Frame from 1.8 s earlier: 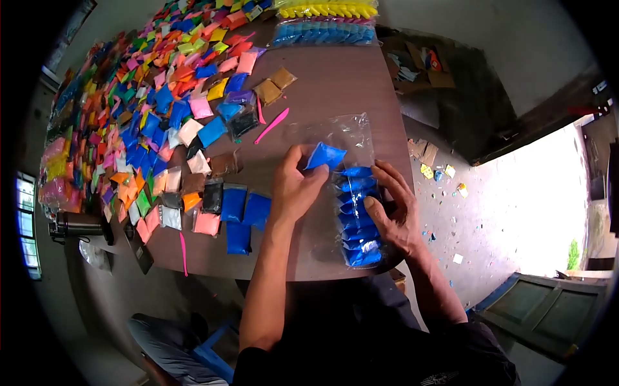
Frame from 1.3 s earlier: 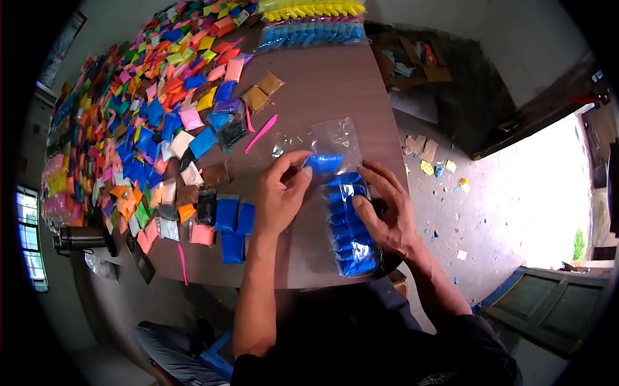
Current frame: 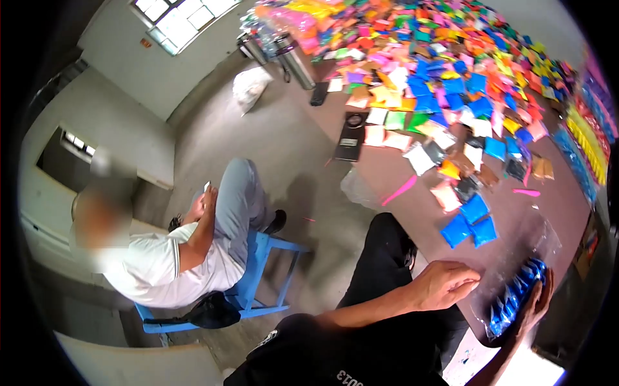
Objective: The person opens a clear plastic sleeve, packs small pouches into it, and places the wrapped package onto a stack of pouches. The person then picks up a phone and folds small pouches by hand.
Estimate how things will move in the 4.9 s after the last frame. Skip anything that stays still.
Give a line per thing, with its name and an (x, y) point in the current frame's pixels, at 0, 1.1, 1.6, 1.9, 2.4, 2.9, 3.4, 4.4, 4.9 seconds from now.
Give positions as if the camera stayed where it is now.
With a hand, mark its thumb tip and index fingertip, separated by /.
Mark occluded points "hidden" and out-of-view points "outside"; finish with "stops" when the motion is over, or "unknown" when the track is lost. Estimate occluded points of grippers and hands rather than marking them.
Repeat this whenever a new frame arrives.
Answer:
left hand: (473, 286)/(476, 279) (322, 251)/(311, 250) (330, 284)/(330, 284) (330, 309)/(329, 309) (339, 263)/(337, 257) (343, 259)/(343, 262) (345, 265)/(344, 266) (342, 254)/(342, 253) (343, 252)/(341, 252)
right hand: (542, 283)/(549, 271) (542, 288)/(549, 275) (538, 278)/(539, 267) (527, 270)/(529, 259) (520, 268)/(522, 258) (515, 266)/(519, 256) (511, 268)/(515, 257) stops

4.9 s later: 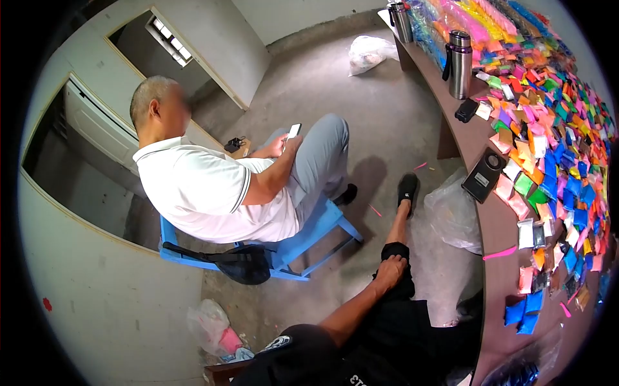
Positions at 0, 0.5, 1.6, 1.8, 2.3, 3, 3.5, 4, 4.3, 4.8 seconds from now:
small blue pouch: (515, 313) (515, 313) (515, 313) (515, 313) (515, 313) (505, 319) (507, 324) (537, 344) (543, 353) (541, 369)
left hand: (404, 268)/(402, 266) (406, 269)/(404, 268) (386, 320)/(385, 317) (410, 272)/(403, 273) (507, 313)/(508, 304) (502, 320)/(506, 308) (501, 326)/(505, 319) (534, 347)/(542, 339) (542, 351)/(546, 345) (541, 359)/(546, 358)
right hand: (519, 363)/(527, 356) (519, 363)/(527, 356) (519, 384)/(530, 376) outside/(532, 383) outside/(534, 381) outside/(533, 380) outside/(535, 381) outside/(534, 380) outside/(534, 381) (535, 382)/(542, 377)

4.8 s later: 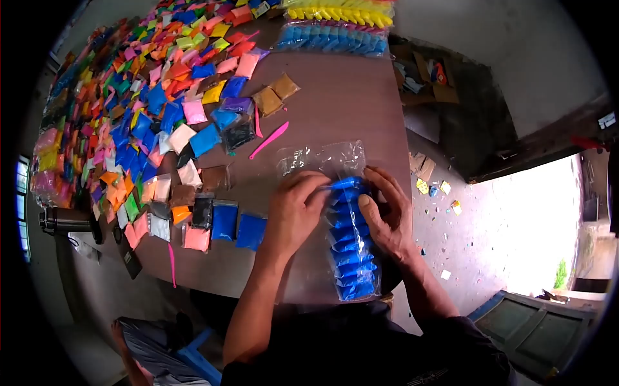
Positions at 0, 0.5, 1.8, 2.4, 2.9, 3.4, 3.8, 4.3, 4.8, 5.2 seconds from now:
small blue pouch: (251, 232) (251, 232) (309, 170) (349, 174) hidden hidden hidden hidden hidden hidden
small blue pouch: (224, 221) (224, 221) (224, 221) (224, 221) (230, 218) (239, 237) (271, 215) (335, 171) (351, 160) hidden
left hand: (323, 190)/(324, 180) (322, 191)/(336, 178) (294, 180)/(289, 174) (323, 177)/(330, 168) (234, 219)/(227, 214) (239, 245)/(224, 227) (264, 225)/(258, 212) (316, 177)/(316, 167) (328, 170)/(338, 157) (304, 202)/(302, 183)

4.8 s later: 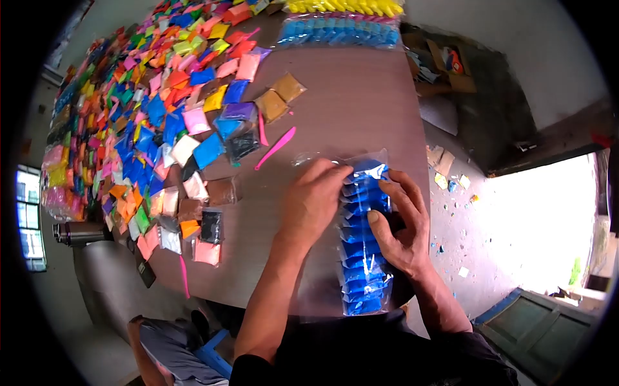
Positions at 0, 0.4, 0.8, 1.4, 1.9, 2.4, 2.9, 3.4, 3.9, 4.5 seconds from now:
clear plastic sleeve of blue pouches: (364, 237) (358, 249) (359, 253) (359, 253) (359, 253) (359, 253) (355, 253) (354, 246) (308, 248) (306, 253)
left hand: (338, 182)/(348, 167) (311, 222)/(308, 202) (297, 305)/(289, 295) (281, 303)/(272, 304) (278, 302)/(269, 308) (284, 300)/(272, 303) (364, 328)/(332, 311) (337, 300)/(327, 288) (284, 279)/(249, 250) (299, 286)/(254, 260)
right hand: (373, 216)/(381, 185) (380, 206)/(384, 179) (388, 196)/(389, 167) (381, 187)/(390, 157) (382, 179)/(389, 151) (391, 169)/(395, 145) (376, 205)/(384, 178) (376, 216)/(388, 185) (367, 253)/(369, 226) (285, 268)/(268, 251)

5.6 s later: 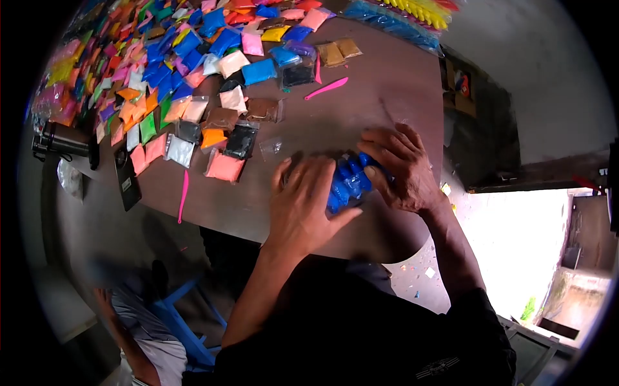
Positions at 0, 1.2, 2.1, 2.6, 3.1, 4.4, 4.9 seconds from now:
clear plastic sleeve of blue pouches: (348, 180) (363, 174) (366, 181) (363, 184) (357, 181) (366, 179) (371, 177)
left hand: (352, 207)/(333, 160) (387, 179)/(380, 150) (393, 161)/(394, 155) (395, 158)/(390, 154) (357, 172)/(354, 166) (358, 169)/(349, 167) (347, 164)/(342, 165)
right hand: (369, 167)/(366, 148) (413, 161)/(411, 137) (414, 156)/(413, 136) (404, 163)/(399, 145) (403, 164)/(400, 145) (376, 193)/(379, 180) (349, 209)/(359, 181)

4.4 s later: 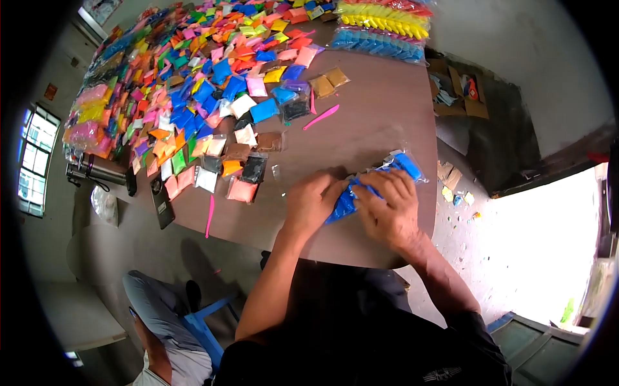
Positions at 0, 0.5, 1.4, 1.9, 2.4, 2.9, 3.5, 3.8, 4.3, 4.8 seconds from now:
left hand: (345, 182)/(339, 182) (337, 179)/(334, 180) (314, 156)/(309, 144) (310, 189)/(310, 184) (318, 221)/(324, 209) (320, 228)/(319, 213) (325, 230)/(319, 216) (322, 224)/(315, 212) (318, 224)/(313, 206) (304, 234)/(301, 214)
right hand: (361, 201)/(359, 188) (342, 218)/(346, 193) (341, 216)/(348, 185) (336, 222)/(346, 188) (342, 224)/(348, 189) (379, 202)/(378, 186) (397, 167)/(395, 162) (399, 174)/(401, 166) (402, 198)/(401, 173) (402, 201)/(402, 177)

